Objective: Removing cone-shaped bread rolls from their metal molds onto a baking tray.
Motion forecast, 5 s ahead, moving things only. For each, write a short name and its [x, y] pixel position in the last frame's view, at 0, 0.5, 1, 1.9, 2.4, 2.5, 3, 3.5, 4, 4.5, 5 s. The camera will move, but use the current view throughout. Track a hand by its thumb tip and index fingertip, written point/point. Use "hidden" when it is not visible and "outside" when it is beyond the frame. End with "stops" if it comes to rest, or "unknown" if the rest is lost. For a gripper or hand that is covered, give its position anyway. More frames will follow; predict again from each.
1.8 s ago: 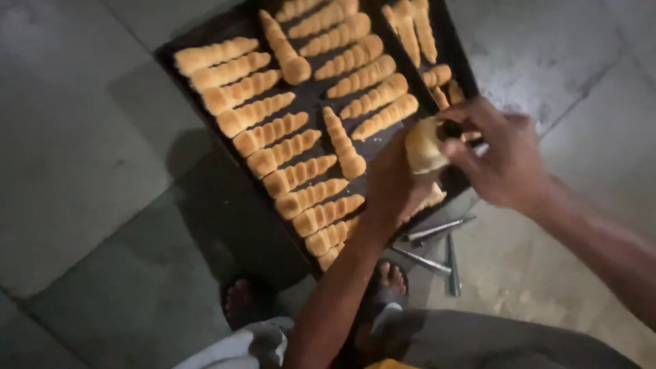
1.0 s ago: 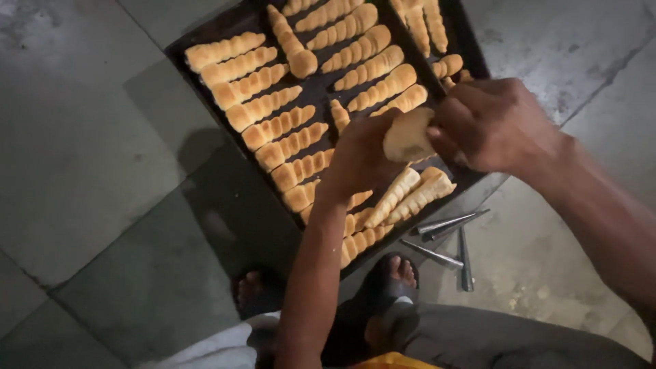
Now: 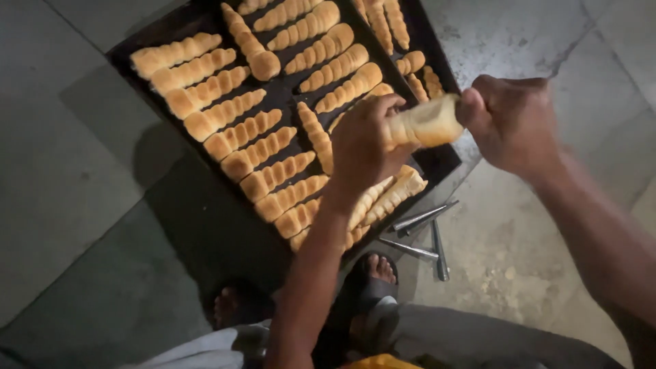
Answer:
cone-shaped bread roll: [418, 125] [417, 112] [370, 128] [359, 138] stops
cone-shaped bread roll: [371, 98] [371, 98] [371, 98] [364, 103] [473, 104] [504, 115] [505, 160] [490, 97] [380, 122] [405, 135] [420, 129]
metal cone mold: hidden [460, 102] [506, 173] [454, 205] stops
left hand: [420, 141]/[402, 101] [390, 123]/[386, 112] [364, 152]/[350, 135] [353, 120]/[351, 119] [448, 148]/[437, 115] [463, 146]/[445, 113] [417, 116]/[408, 110] [442, 143]/[421, 107] [389, 128]/[383, 102] [402, 142]/[402, 121] [401, 118]/[404, 106]
right hand: [471, 83]/[479, 114] [470, 85]/[469, 106] [553, 167]/[540, 159] [445, 116]/[447, 110] [472, 102]/[505, 53] [515, 113]/[529, 85] [510, 165]/[525, 147] [513, 99]/[528, 81] [429, 103]/[441, 106] [442, 117]/[458, 128] [458, 108]/[462, 131]

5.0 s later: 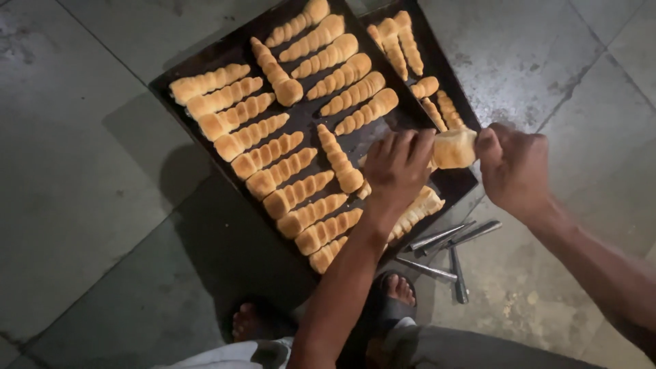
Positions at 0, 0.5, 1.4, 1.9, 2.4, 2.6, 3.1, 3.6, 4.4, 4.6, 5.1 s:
cone-shaped bread roll: [449, 151] [444, 174] [392, 170] stops
cone-shaped bread roll: [368, 111] [368, 111] [372, 107] [385, 112] [525, 169] [542, 183] [520, 183] [454, 167] [450, 177] [446, 206] [476, 165]
left hand: [425, 140]/[429, 130] [460, 200]/[456, 167] [349, 129]/[347, 120] [383, 134]/[372, 130] [475, 174]/[460, 137] [438, 140]/[420, 122] [435, 146]/[418, 130] [459, 175]/[449, 151] [444, 181]/[446, 161] [436, 238]/[446, 208] [490, 205]/[469, 138]
right hand: [480, 131]/[484, 152] [463, 166]/[478, 167] [509, 188]/[526, 201] [493, 155]/[495, 154] [537, 150]/[528, 143] [550, 171]/[551, 167] [528, 183]/[526, 167] [476, 178]/[470, 144] [461, 165]/[481, 169] [459, 193]/[475, 196] [492, 148]/[514, 168]

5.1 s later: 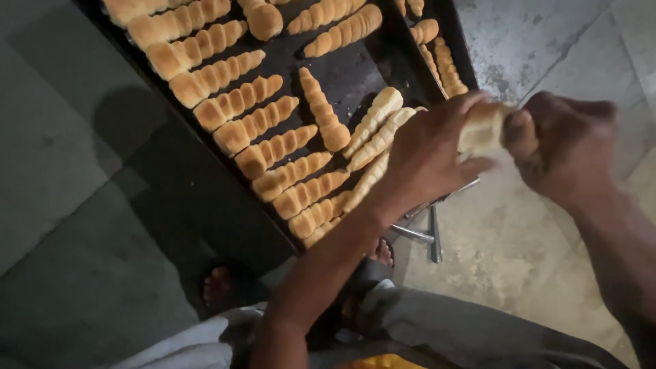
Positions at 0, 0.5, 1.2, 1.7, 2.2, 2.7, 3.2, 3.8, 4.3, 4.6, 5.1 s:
cone-shaped bread roll: [482, 129] [446, 209] [436, 199] [437, 210] [447, 203] [480, 172] [420, 92] [334, 80] stops
cone-shaped bread roll: [260, 15] [260, 15] [260, 15] [260, 15] [260, 15] [260, 15] [260, 15] [317, 16] [372, 16] [521, 110] [538, 129]
metal cone mold: hidden [475, 216] [464, 208] [469, 223] [486, 218] [531, 157] [574, 99] [476, 167] stops
metal cone mold: hidden hidden hidden hidden hidden hidden hidden hidden hidden [519, 101] [551, 91]
left hand: [495, 177]/[490, 97] [421, 254]/[466, 209] [417, 242]/[452, 201] [413, 251]/[460, 195] [432, 239]/[457, 192] [465, 190]/[481, 158] [417, 110]/[411, 77] [294, 20]/outside [385, 3]/[367, 3] [523, 114]/[489, 69] [430, 58]/[419, 49]
right hand: [515, 112]/[529, 138] [472, 212]/[496, 213] [456, 208]/[476, 205] [461, 236]/[477, 209] [466, 233]/[490, 207] [510, 180]/[529, 183] [653, 82]/[632, 118] [507, 162]/[514, 157] [503, 89]/[520, 71] [486, 140]/[510, 73] [529, 128]/[568, 118]

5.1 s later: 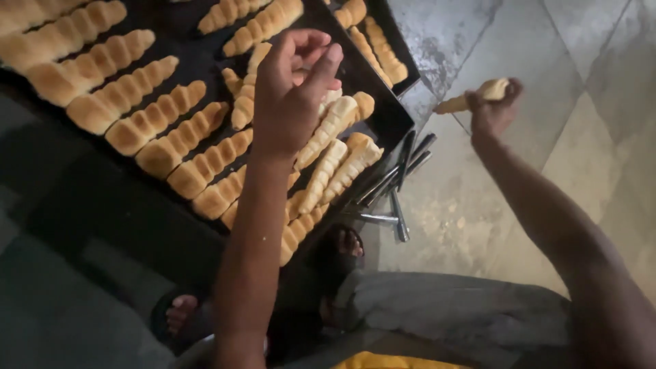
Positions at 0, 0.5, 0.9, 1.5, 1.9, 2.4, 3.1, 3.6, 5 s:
cone-shaped bread roll: [474, 97] [450, 75] [417, 129] [405, 209] [388, 204] [390, 172] [377, 170] [373, 190] [356, 181]
metal cone mold: [471, 63] [494, 51] [456, 117] [439, 221] [421, 216] [432, 184] [419, 171] hidden hidden
left hand: [335, 50]/[326, 40] [389, 92]/[359, 61] [432, 165]/[430, 120] [392, 248]/[423, 208] [366, 239]/[400, 193] [388, 172]/[386, 137] [371, 173]/[380, 143] [354, 219]/[375, 179] [351, 168]/[352, 157]
right hand: [467, 97]/[500, 82] [454, 75]/[479, 51] [450, 151]/[459, 90] [431, 239]/[462, 198] [415, 215]/[442, 207] [411, 203]/[448, 184] [406, 171]/[441, 172] [403, 202]/[431, 187] [400, 195]/[416, 179]

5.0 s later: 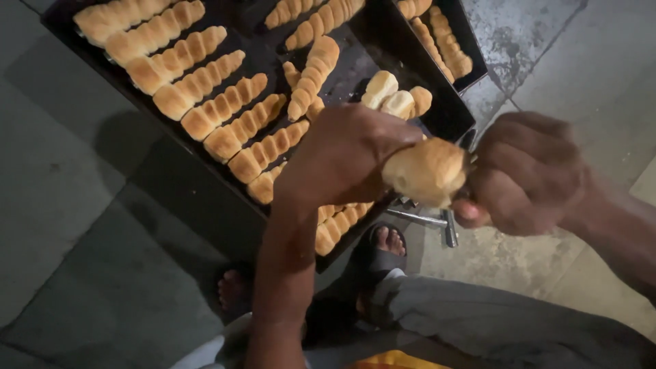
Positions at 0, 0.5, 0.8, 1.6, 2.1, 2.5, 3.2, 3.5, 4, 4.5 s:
cone-shaped bread roll: [424, 171] [435, 170] [506, 117] [490, 157] [451, 109] [453, 127] [496, 139] [461, 150] [349, 51] [354, 83]
metal cone mold: hidden hidden hidden hidden [480, 80] [526, 67] [567, 55] [569, 52] [508, 160] [479, 177]
left hand: [414, 160]/[417, 149] [417, 170]/[417, 156] [480, 131]/[458, 108] [445, 196]/[456, 162] [448, 171]/[453, 149] [481, 108]/[481, 102] [505, 142]/[505, 132] [478, 162]/[478, 123] [357, 68]/[342, 34] [319, 40]/[314, 39]
right hand: [468, 190]/[486, 177] [461, 185]/[495, 178] [469, 140]/[504, 131] unknown

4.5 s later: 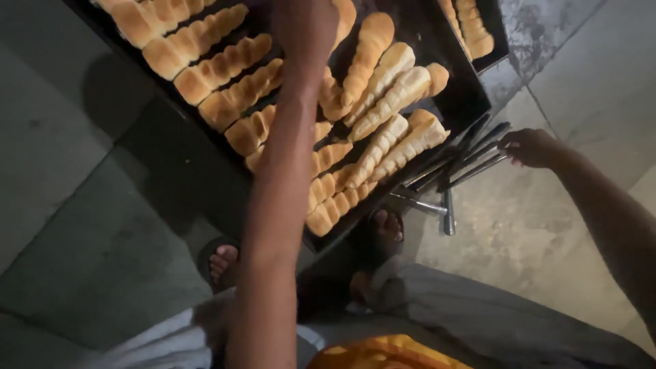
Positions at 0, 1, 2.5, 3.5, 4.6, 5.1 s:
cone-shaped bread roll: hidden [516, 59] [521, 70] [470, 112] [466, 146] [457, 125]
metal cone mold: [478, 170] [469, 157] [469, 157] [469, 157] hidden hidden
metal cone mold: hidden hidden [574, 52] hidden [507, 146] [492, 135]
left hand: [330, 5]/[324, 2] [490, 98]/[479, 66] [499, 109]/[495, 39] [459, 142]/[460, 89] [445, 170]/[479, 124] [444, 95]/[449, 83]
right hand: [504, 150]/[500, 150] [584, 40]/[564, 27] [540, 83]/[557, 43] [510, 84]/[510, 79] [500, 139]/[516, 136] [475, 161]/[510, 139]

